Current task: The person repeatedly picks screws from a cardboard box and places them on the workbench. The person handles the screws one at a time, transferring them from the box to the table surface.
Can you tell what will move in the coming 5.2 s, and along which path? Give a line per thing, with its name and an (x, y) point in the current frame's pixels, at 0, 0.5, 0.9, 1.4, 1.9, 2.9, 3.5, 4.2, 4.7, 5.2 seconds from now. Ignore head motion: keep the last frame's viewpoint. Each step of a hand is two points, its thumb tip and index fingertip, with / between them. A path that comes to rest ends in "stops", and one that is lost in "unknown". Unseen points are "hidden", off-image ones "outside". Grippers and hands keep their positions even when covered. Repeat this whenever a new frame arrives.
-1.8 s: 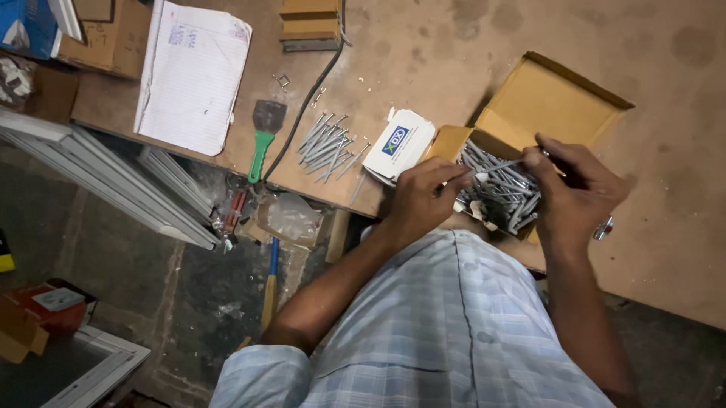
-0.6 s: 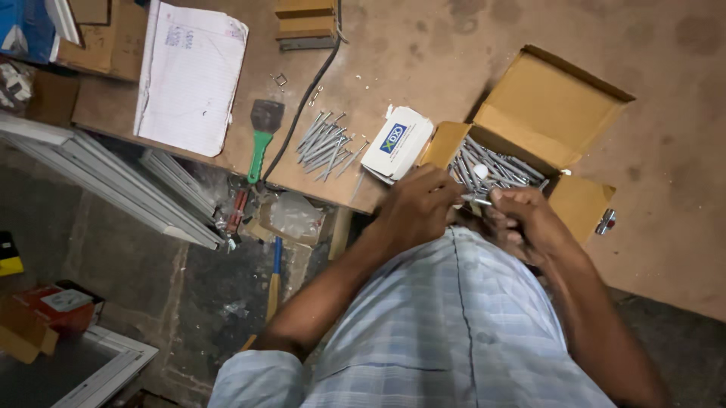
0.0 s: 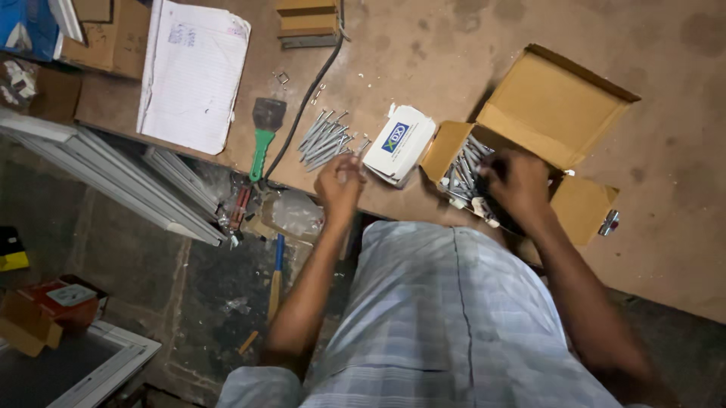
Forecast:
long silver screw: (360, 152) (342, 153) hidden hidden hidden hidden hidden hidden hidden hidden
long silver screw: hidden hidden hidden hidden hidden (472, 189) (473, 196) (446, 195) hidden hidden
left hand: (355, 162)/(355, 159) (342, 161)/(338, 152) (350, 154)/(346, 144) (472, 161)/(469, 142) (463, 170)/(451, 162) (465, 167)/(471, 156) (476, 172)/(483, 165) (466, 192)/(470, 185) (360, 148)/(363, 139) (348, 155)/(339, 150)
right hand: (484, 169)/(486, 163) (462, 182)/(475, 175) (477, 199)/(489, 191) (501, 189)/(510, 171) (494, 208)/(501, 171) (476, 212)/(469, 204) (491, 210)/(490, 209) (471, 199)/(475, 192) (518, 175)/(524, 167) (477, 202)/(488, 192)

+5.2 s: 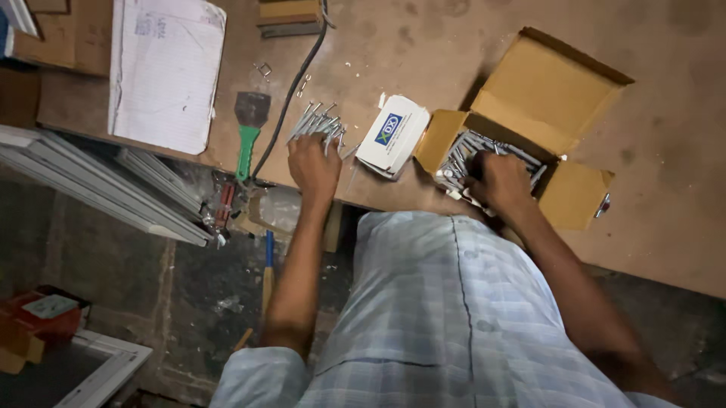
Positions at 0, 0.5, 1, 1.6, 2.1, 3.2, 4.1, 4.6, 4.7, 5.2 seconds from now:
long silver screw: hidden hidden (447, 169) (423, 152) (422, 172) (434, 187) (440, 177) (459, 191) (464, 188) (478, 197)
left hand: (335, 141)/(324, 136) (355, 144)/(345, 131) (437, 147)/(445, 147) (430, 156)/(435, 150) (443, 168)/(445, 156) (454, 186)/(454, 184) (457, 179)/(463, 181) (438, 187)/(451, 183) (441, 187)/(454, 184) (459, 197)/(466, 193)
right hand: (465, 184)/(475, 173) (495, 178)/(497, 172) (465, 184)/(465, 173) (464, 183)/(469, 163) (492, 162)/(489, 158) (472, 193)/(462, 160) (511, 174)/(499, 155) (490, 187)/(486, 189) (488, 184)/(485, 192) (495, 195)/(493, 202)

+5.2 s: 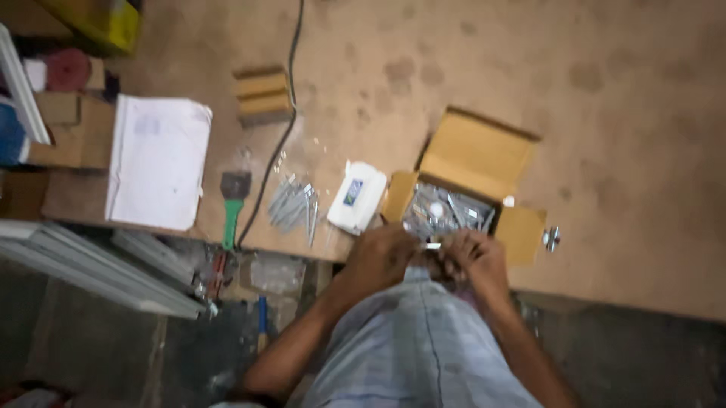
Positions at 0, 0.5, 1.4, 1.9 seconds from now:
left hand: (412, 246)/(418, 242) (362, 221)/(367, 220) (295, 207)/(292, 207) (319, 209)/(296, 197)
right hand: (447, 241)/(447, 248) (453, 219)/(457, 204) (452, 209)/(462, 207) (402, 225)/(404, 220)

